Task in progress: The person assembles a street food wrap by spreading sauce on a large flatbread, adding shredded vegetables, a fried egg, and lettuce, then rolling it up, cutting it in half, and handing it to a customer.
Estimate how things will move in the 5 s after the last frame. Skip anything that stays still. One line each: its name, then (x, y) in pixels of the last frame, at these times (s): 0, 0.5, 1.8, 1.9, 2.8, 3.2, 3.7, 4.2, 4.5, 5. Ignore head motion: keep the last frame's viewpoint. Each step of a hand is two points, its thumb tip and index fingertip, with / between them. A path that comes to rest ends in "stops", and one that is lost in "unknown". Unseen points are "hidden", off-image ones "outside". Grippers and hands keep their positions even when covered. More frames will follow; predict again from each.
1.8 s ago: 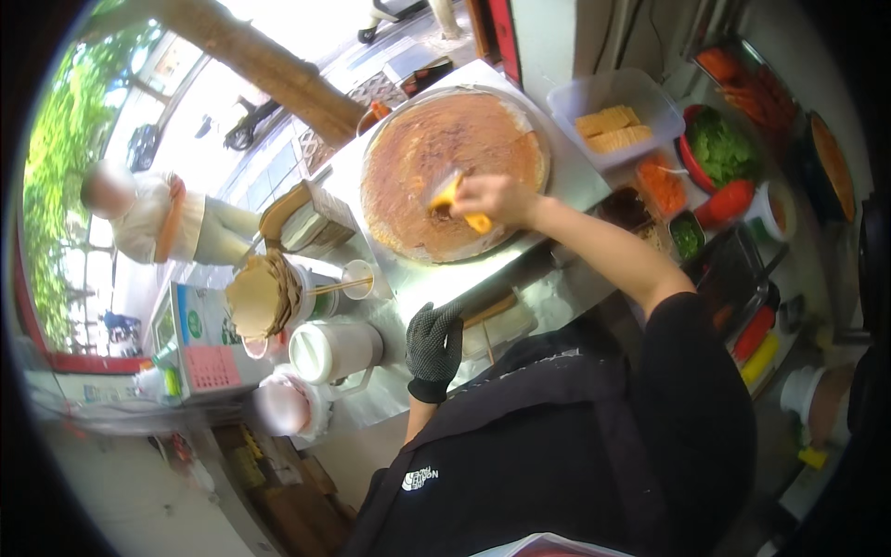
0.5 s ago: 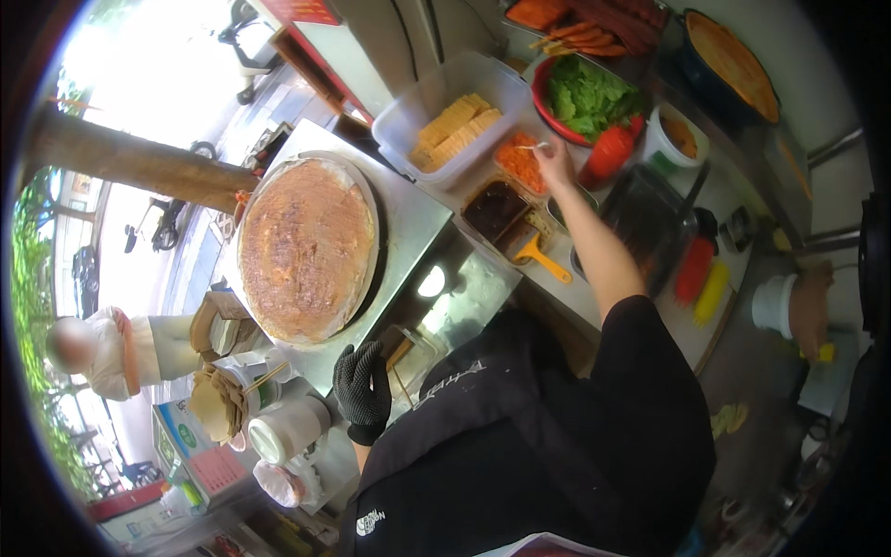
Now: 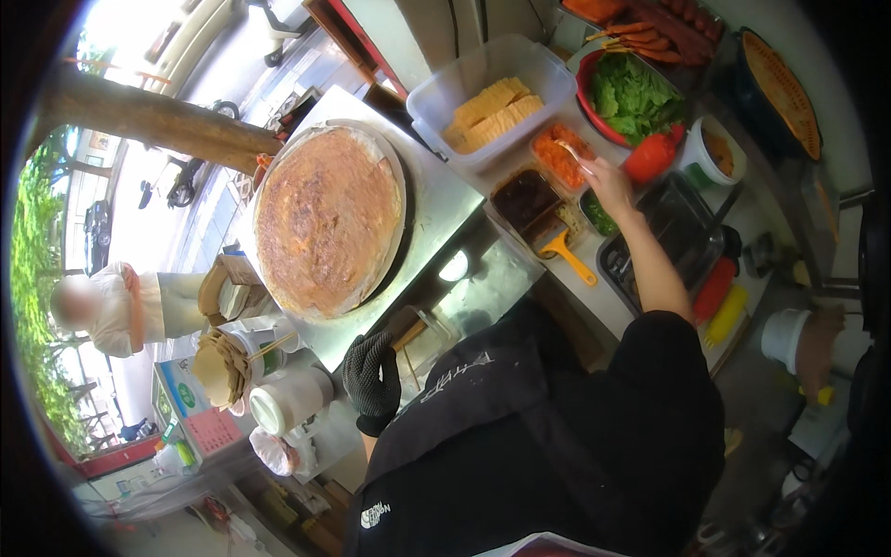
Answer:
small metal spoon: (574, 155) (599, 160) (520, 203) (518, 208) (545, 189) (533, 212) (523, 209) (518, 214) (549, 194) (542, 185)
left hand: (389, 350)/(389, 334) (403, 338)/(407, 324) (398, 348)/(396, 334) (397, 348)/(398, 333) (398, 347)/(398, 334) (401, 348)/(400, 335) (402, 350)/(401, 338) (400, 351)/(399, 340) stops
right hand: (585, 170)/(583, 161) (617, 180)/(612, 174) (525, 220)/(524, 212) (525, 229)/(523, 221) (546, 211)/(547, 203) (535, 221)/(536, 215) (530, 226)/(529, 218) (526, 227)/(526, 222) (552, 203)/(553, 198) (540, 179)/(548, 182)

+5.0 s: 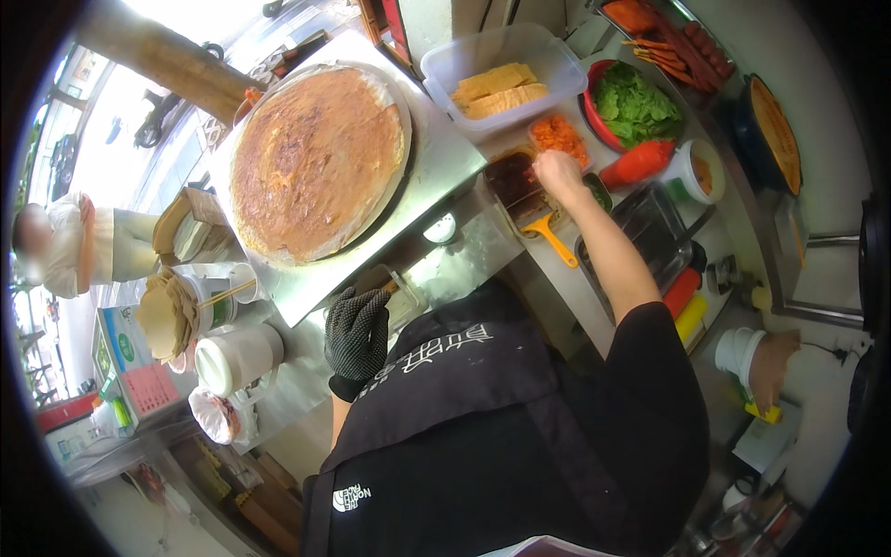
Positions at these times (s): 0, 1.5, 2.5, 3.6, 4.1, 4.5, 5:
small metal spoon: (533, 170) (530, 165) (512, 180) (521, 189) (542, 180) (545, 185) (547, 193)
left hand: (384, 311)/(386, 298) (382, 305)/(384, 293) (383, 303)/(385, 290) (382, 312)/(382, 299) (384, 313)/(386, 299) (392, 305)/(395, 291) (416, 288)/(421, 272)
right hand: (536, 162)/(541, 167) (529, 186)/(528, 178) (512, 199)/(511, 189) (528, 205)/(528, 196) (546, 209)/(546, 198) (552, 214)/(553, 201) (560, 210)/(559, 202)

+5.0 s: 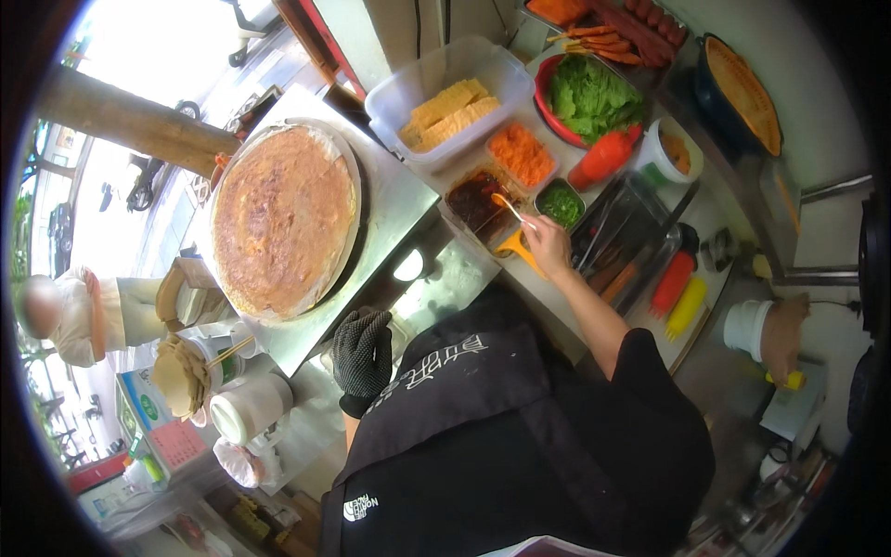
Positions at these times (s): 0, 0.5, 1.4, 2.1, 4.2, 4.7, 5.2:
small metal spoon: (511, 210) (475, 204) (542, 151) (334, 203) (578, 224) (578, 226) (507, 214)
left hand: (387, 332)/(388, 317) (410, 311)/(408, 292) (423, 295)/(426, 279) (363, 352)/(360, 336) (410, 339)/(414, 326) (423, 331)/(427, 317) (397, 352)/(395, 337)
right hand: (526, 225)/(525, 216) (527, 222)/(522, 213) (543, 175)/(541, 171) (467, 168)/(456, 158) (577, 225)/(577, 221) (576, 225)/(572, 225) (561, 196)/(552, 194)

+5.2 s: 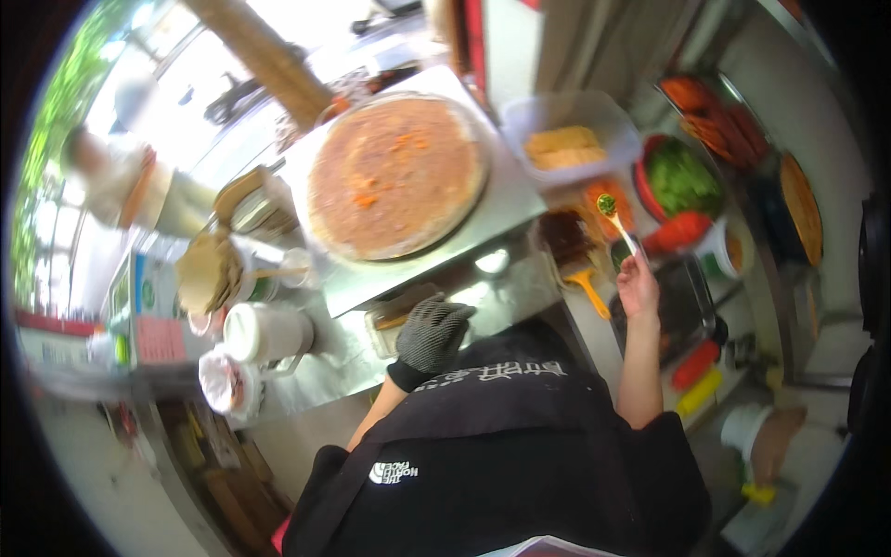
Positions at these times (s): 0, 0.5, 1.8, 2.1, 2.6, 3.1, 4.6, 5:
small metal spoon: (621, 228) (403, 134) (461, 204) (628, 230) (612, 210) (611, 220) stops
left hand: (466, 325)/(471, 311) (395, 347)/(396, 333) (391, 343)/(396, 330) (432, 334)/(442, 322) (544, 312)/(555, 303) (685, 205)/(694, 195) (735, 127)/(738, 119) (734, 78)/(732, 85)
right hand: (637, 249)/(630, 245) (425, 162)/(422, 146) (481, 243)/(483, 227) (619, 244)/(621, 241) (629, 218)/(635, 221) (640, 306)/(659, 305) (645, 352)/(638, 348) (647, 350)/(640, 344)

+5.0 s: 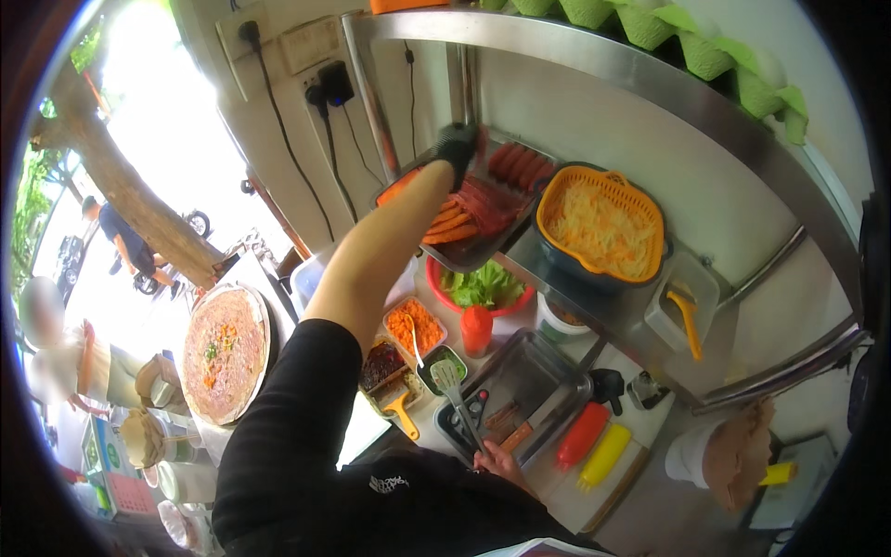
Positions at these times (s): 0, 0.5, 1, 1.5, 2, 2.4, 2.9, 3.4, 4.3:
slotted metal tongs: (461, 405) (390, 390) (298, 368) (255, 388) (244, 382) (278, 388) (287, 358) (289, 360) hidden
slice of bacon: (480, 145) (271, 220) (208, 456) (216, 417) (226, 397) hidden hidden hidden hidden
large round flatbread: (226, 354) (226, 354) (226, 354) (212, 357) (197, 364) (192, 373) (203, 366) (211, 363) (225, 347)
left hand: (480, 129)/(484, 137) (252, 223)/(254, 212) (207, 465)/(203, 455) (208, 435)/(207, 425) (251, 432)/(234, 421) (223, 443)/(208, 432) (211, 460)/(200, 450) (214, 454)/(206, 444) (324, 344)/(328, 326)
right hand: (476, 455)/(474, 450) (423, 433)/(423, 414) (322, 384)/(324, 388) (277, 392)/(283, 399) (265, 387)/(270, 393) (305, 399)/(313, 405) (305, 370)/(311, 379) (308, 374)/(312, 381) (649, 312)/(673, 258)

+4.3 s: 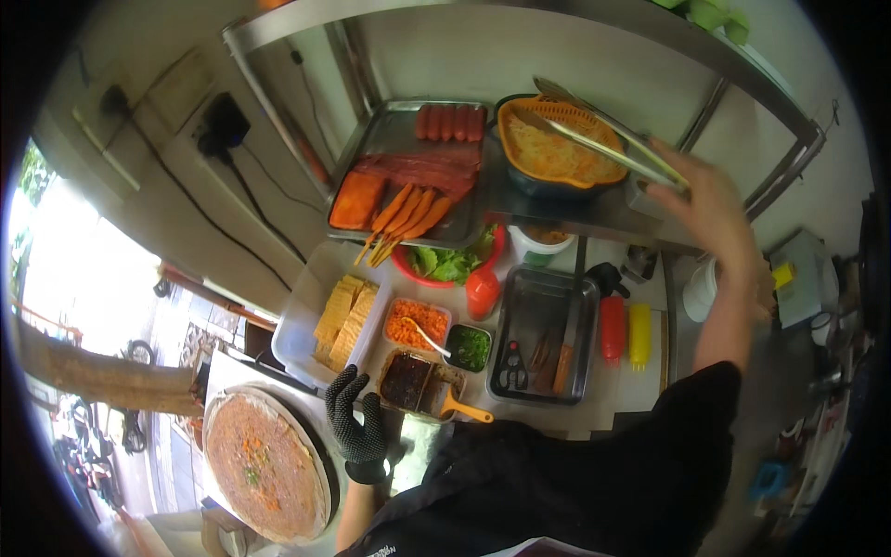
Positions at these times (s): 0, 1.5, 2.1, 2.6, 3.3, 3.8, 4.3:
long metal tongs: (606, 135) (612, 267) (313, 462) (269, 507) (263, 448) (270, 452) (266, 468)
yellow and blue colander of shredded vegetables: (562, 143) (517, 230) (311, 493) (297, 548) outside stops
clump of shredded potato and carrot: hidden hidden (274, 476) (244, 526) (261, 490) (262, 492) (257, 509)
left hand: (373, 397)/(366, 378) (479, 289)/(486, 274) (343, 526)/(322, 508) outside/(321, 547) outside stops
right hand: (661, 197)/(659, 147) (671, 312)/(679, 253) (358, 458)/(335, 435) (308, 493)/(279, 484) (290, 442)/(272, 426) (295, 445)/(277, 431) (298, 461)/(277, 444)

